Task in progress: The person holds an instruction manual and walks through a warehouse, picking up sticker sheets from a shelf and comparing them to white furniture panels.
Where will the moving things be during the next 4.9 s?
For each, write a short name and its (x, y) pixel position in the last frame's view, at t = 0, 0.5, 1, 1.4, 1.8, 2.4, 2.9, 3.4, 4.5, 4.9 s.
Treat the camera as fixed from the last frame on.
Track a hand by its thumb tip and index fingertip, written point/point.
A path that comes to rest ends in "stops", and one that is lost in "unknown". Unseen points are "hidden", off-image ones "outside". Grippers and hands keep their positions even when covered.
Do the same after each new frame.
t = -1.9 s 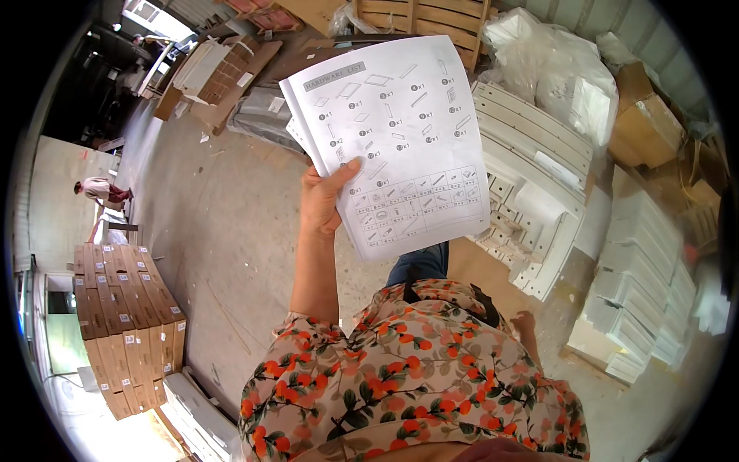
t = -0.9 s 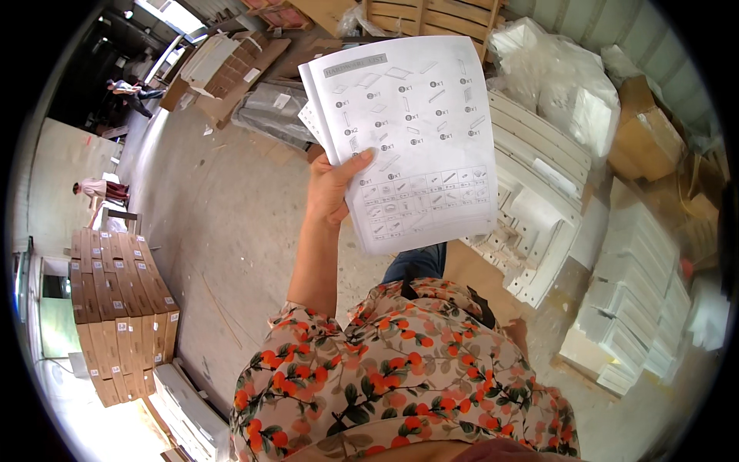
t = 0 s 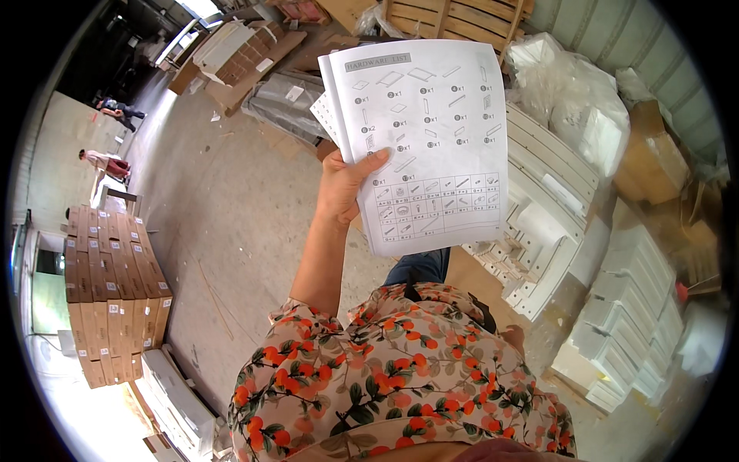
white instruction manual: (421, 146) (418, 147) (415, 148) (413, 149) (384, 167) (479, 141) (585, 245) (570, 304) outside outside
white sticker sheets: (323, 113) (321, 116) (318, 119) (316, 121) hidden hidden hidden hidden outside outside
right hand: (497, 335)/(505, 329) (500, 332)/(508, 326) (502, 331)/(510, 324) (502, 330)/(510, 323) (497, 340)/(500, 332) (482, 372)/(490, 369) (375, 407)/(379, 407) (382, 373)/(387, 376) (421, 289)/(411, 296) (432, 328)/(419, 333)

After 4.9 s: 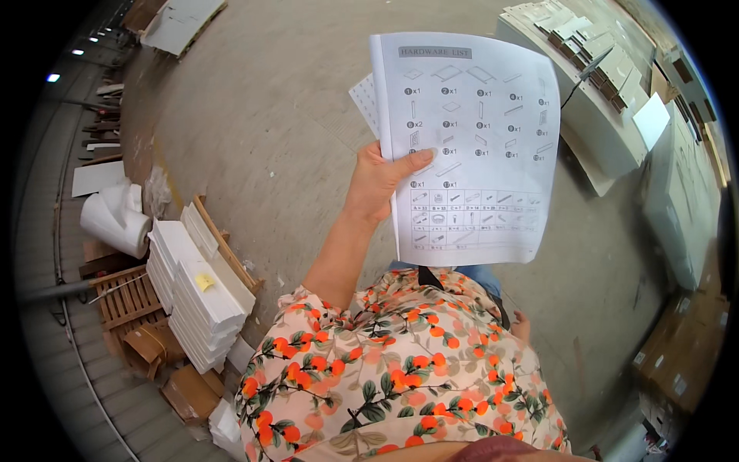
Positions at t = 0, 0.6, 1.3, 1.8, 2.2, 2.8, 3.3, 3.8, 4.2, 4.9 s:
white instruction manual: (469, 150) (479, 138) (458, 150) (461, 152) (482, 171) (472, 171) (458, 165) (431, 174) (398, 206) (379, 310)
white sticker sheets: (365, 100) (368, 91) (363, 120) (370, 126) (376, 132) (370, 136) (357, 136) (332, 175) (320, 229) (372, 376)
left hand: (429, 156)/(429, 140) (438, 146)/(435, 129) (427, 165)/(416, 145) (427, 176)/(410, 148) (451, 183)/(447, 166) (431, 168)/(434, 161) (415, 166)/(418, 160) (392, 187)/(393, 181) (368, 227)/(367, 221) (387, 358)/(382, 357)
right hand: (503, 324)/(514, 314) (524, 329)/(534, 320) (506, 335)/(516, 327) (521, 288)/(530, 277) (544, 273)/(552, 261) (528, 297)/(536, 285) (523, 293)/(529, 282) (536, 281)/(539, 269) (529, 249)/(527, 237) (501, 218)/(494, 213)

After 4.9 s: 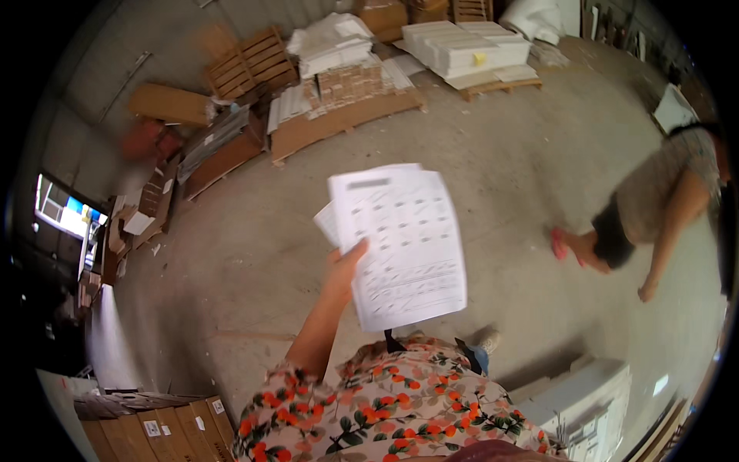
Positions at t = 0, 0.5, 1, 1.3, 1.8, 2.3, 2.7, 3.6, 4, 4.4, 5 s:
white instruction manual: (400, 247) (323, 252) (256, 320) (247, 290) (196, 249) (152, 240) (153, 186) (132, 171) (130, 165) (125, 172) (121, 171)
white sticker sheets: (326, 221) (259, 251) (227, 319) (224, 304) (160, 267) (138, 227) (129, 209) (116, 188) (117, 179) (113, 184) (111, 182)
left hand: (342, 241)/(345, 238) (294, 257)/(297, 259) (259, 335)/(254, 333) (244, 324)/(239, 318) (187, 265)/(193, 274) (143, 252)/(148, 258) (143, 199)/(146, 203) (126, 180)/(128, 183) (125, 171)/(127, 174) (120, 177)/(121, 179) (116, 176)/(118, 178)
right hand: (454, 412)/(461, 405) (501, 344)/(508, 335) (459, 227)/(458, 203) (469, 267)/(466, 258) (422, 218)/(424, 217) (284, 179)/(284, 179) (347, 175)/(353, 173) (241, 148)/(242, 152) (222, 146)/(224, 148) (163, 158)/(164, 159) (190, 150)/(193, 150)

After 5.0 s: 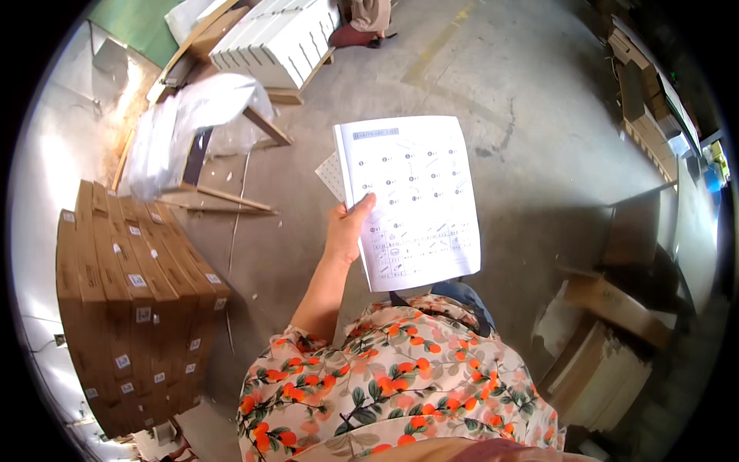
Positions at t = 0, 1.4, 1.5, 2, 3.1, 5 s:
white instruction manual: (411, 202) (397, 94) (398, 93) outside outside outside
white sticker sheets: (330, 174) hidden hidden outside outside outside
left hand: (370, 199)/(375, 197) (391, 96)/(389, 99) (392, 94)/(391, 98) outside outside outside
right hand: (504, 372)/(507, 370) (512, 36)/(513, 37) (508, 33)/(509, 34) (523, 57)/(525, 60) (491, 3)/(493, 5) outside

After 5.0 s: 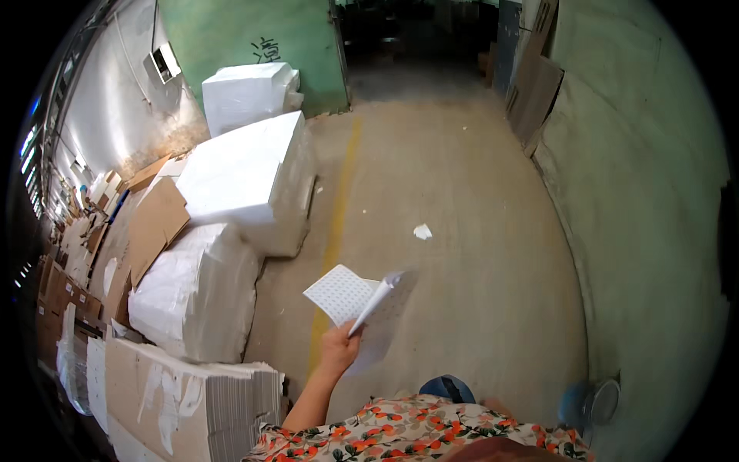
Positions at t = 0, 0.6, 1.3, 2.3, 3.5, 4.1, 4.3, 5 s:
white instruction manual: (376, 312) (388, 182) (401, 96) (407, 72) (370, 59) (343, 66) (325, 69) (292, 72)
white sticker sheets: (342, 295) (366, 168) (388, 88) (400, 68) (364, 58) (335, 67) (318, 70) (284, 74)
left hand: (357, 334)/(359, 327) (374, 194)/(374, 192) (393, 100)/(393, 98) (403, 73)/(402, 73) (369, 61)/(368, 61) (344, 67)/(342, 67) (327, 70)/(324, 70) (292, 72)/(292, 74)
right hand: (468, 390)/(469, 383) (479, 264)/(481, 266) (480, 201)/(482, 206) (459, 125)/(463, 126) (420, 84)/(421, 85) (361, 77)/(361, 77) (349, 84)/(348, 85) (308, 94)/(306, 95)

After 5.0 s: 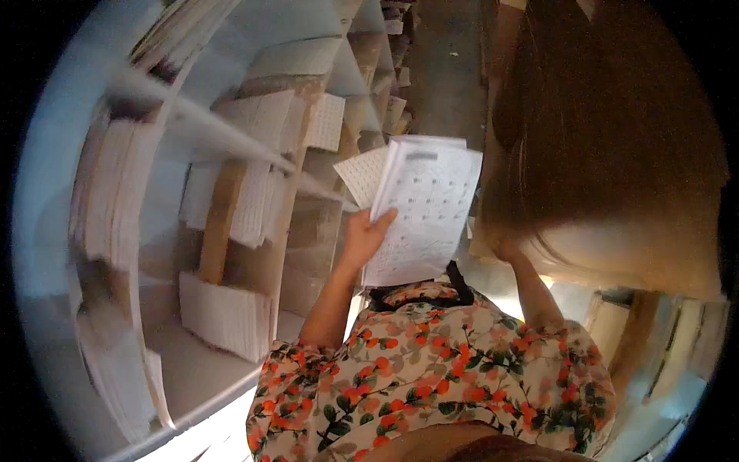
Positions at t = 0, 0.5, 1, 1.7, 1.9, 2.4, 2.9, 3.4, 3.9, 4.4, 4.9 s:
white instruction manual: (423, 210) (447, 133) (445, 168) (468, 201) (472, 211) (453, 222) (454, 215) (486, 103) (522, 96) (446, 7) (400, 0)
white sticker sheets: (364, 176) (403, 106) (405, 144) (408, 140) (417, 150) (387, 173) (396, 147) (555, 19) outside hidden hidden
left hand: (391, 217)/(391, 215) (413, 149)/(413, 139) (398, 204)/(408, 182) (380, 211)/(407, 185) (389, 220)/(412, 196) (376, 242)/(384, 219) (385, 219)/(391, 199) (396, 140)/(409, 111) (399, 111)/(397, 86) (247, 124)/(264, 50) (257, 94)/(251, 63)
right hand: (493, 246)/(494, 239) (476, 219)/(479, 217) (482, 190)/(484, 193) (463, 155)/(454, 145) (466, 164)/(459, 160) (451, 191)/(434, 177) (434, 185)/(418, 172) (576, 39)/(574, 48) (588, 33)/(560, 3) unknown

